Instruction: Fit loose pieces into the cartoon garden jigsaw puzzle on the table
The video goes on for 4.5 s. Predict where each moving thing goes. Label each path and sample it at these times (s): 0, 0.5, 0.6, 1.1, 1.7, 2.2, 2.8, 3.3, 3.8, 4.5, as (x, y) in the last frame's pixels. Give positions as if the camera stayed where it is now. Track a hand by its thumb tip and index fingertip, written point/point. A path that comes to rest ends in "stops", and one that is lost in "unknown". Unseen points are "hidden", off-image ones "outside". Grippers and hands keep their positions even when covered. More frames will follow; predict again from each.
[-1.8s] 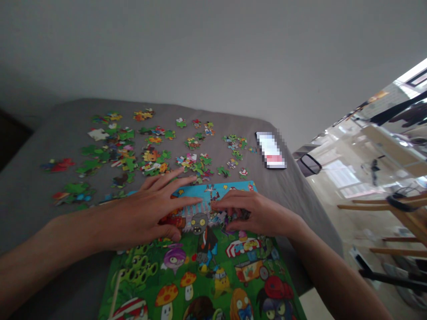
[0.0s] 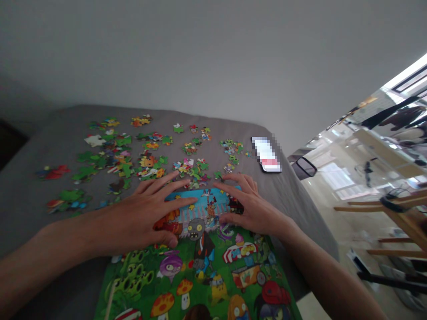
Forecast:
dark multicolored puzzle piece: hidden hidden hidden hidden hidden hidden hidden (247, 167) (247, 163) (203, 243)
right hand: (219, 217)/(212, 186) (251, 163)/(243, 152) (250, 165)/(242, 158) (244, 171)/(237, 171) (243, 174)/(238, 166) (242, 175)/(241, 159) (246, 174)/(243, 160) (250, 174)/(248, 162) (251, 170)/(250, 169) (214, 273)/(197, 264)

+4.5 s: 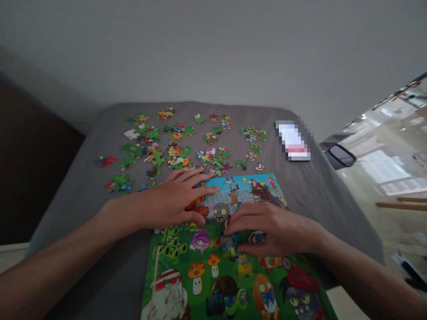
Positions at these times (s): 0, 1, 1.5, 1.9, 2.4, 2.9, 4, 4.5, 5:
left hand: (206, 221)/(218, 191) (203, 222)/(218, 191) (204, 222)/(219, 191) (203, 222)/(219, 192) (203, 222)/(218, 191) (203, 227)/(218, 192) (177, 150)/(180, 150) (178, 152)/(182, 152) (180, 156)/(184, 151)
right hand: (239, 250)/(223, 241) (229, 262)/(226, 245) (228, 264)/(217, 245) (227, 265)/(219, 243) (229, 254)/(226, 248) (250, 186)/(241, 185) (250, 183)/(241, 184) (251, 184)/(241, 185) (252, 186)/(242, 188)

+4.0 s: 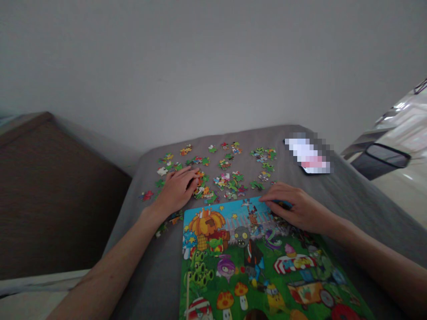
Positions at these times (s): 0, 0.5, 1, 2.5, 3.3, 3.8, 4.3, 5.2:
left hand: (198, 179)/(200, 178) (199, 180)/(202, 179) (201, 183)/(204, 178) (156, 168)/(160, 165) (168, 174)/(166, 169) (162, 168)/(157, 163) (164, 168)/(167, 171) (179, 177)/(183, 176)

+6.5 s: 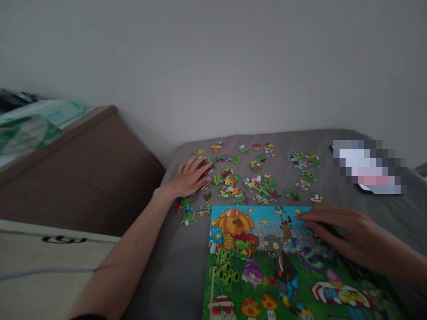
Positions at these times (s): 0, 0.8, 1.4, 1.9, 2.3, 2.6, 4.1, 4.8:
left hand: (211, 178)/(211, 164) (208, 196)/(206, 185) (192, 154)/(191, 152) (195, 160)/(194, 157) (196, 167)/(194, 160) (197, 169)/(198, 164) (198, 168)/(196, 169) (193, 165)/(193, 159)

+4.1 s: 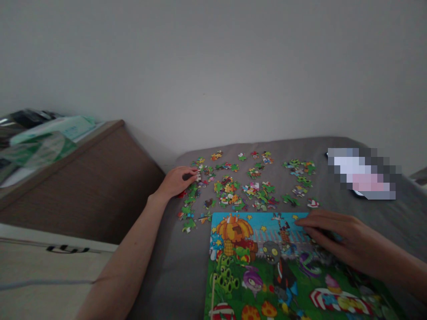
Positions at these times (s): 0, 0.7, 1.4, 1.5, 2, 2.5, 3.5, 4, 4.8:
red puzzle piece: (183, 194) (183, 194) (200, 186) (204, 183) stops
left hand: (199, 176)/(197, 177) (195, 173)/(194, 168) (199, 193)/(200, 184) (199, 190)/(200, 180) (205, 218)/(205, 211) (224, 193)/(230, 185) (241, 212)/(246, 201) (230, 200)/(233, 194) (231, 199)/(233, 187)
right hand: (309, 229)/(294, 226) (308, 229)/(293, 227) (309, 228)/(292, 227) (310, 227)/(293, 227) (301, 225)/(286, 219) (296, 228)/(283, 223) (304, 222)/(292, 219) stops

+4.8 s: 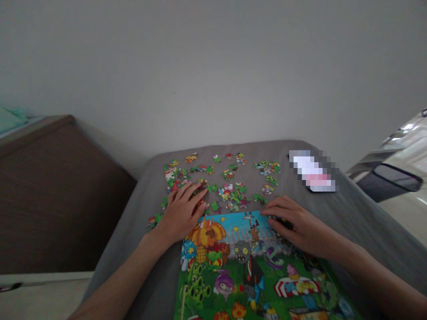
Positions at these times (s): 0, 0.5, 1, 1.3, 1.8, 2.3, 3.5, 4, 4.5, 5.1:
green puzzle piece: hidden hidden hidden hidden hidden (234, 236) (222, 211) (225, 221) (220, 216) (215, 203)
left hand: (206, 203)/(208, 191) (222, 213)/(226, 199) (219, 209)/(225, 199) (214, 193)/(219, 192) (222, 212)/(219, 192) (244, 250)/(245, 225) (224, 215)/(220, 207) (231, 225)/(224, 221) (219, 214)/(221, 211) (211, 198)/(211, 194)
right hand: (269, 220)/(259, 217) (267, 220)/(258, 219) (270, 218)/(260, 217) (270, 220)/(261, 220) (277, 213)/(268, 208) (238, 241)/(236, 235) (257, 217)/(248, 218) (259, 218)/(250, 219) (260, 213)/(250, 216) (255, 216)/(247, 218)

